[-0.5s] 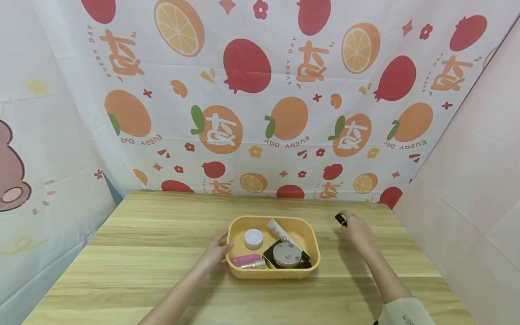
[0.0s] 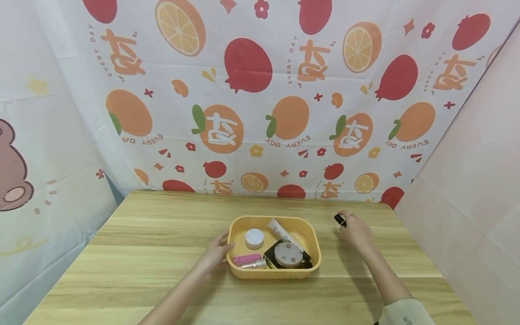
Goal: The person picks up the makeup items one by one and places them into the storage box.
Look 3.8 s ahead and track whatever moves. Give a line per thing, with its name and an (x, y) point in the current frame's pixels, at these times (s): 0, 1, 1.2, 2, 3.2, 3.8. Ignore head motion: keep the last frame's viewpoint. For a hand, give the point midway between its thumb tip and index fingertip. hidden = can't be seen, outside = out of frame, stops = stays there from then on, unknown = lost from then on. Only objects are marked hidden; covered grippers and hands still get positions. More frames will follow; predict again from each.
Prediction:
black lipstick tube: (340, 220) (339, 220) (338, 219) (332, 218) (318, 221) (310, 223)
right hand: (329, 221) (326, 220) (326, 219) (319, 217) (304, 221) (295, 223)

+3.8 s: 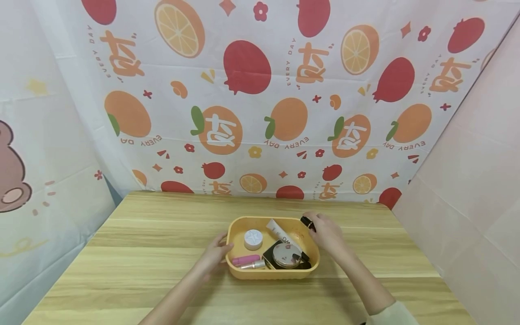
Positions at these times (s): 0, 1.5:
black lipstick tube: (309, 224) (298, 242)

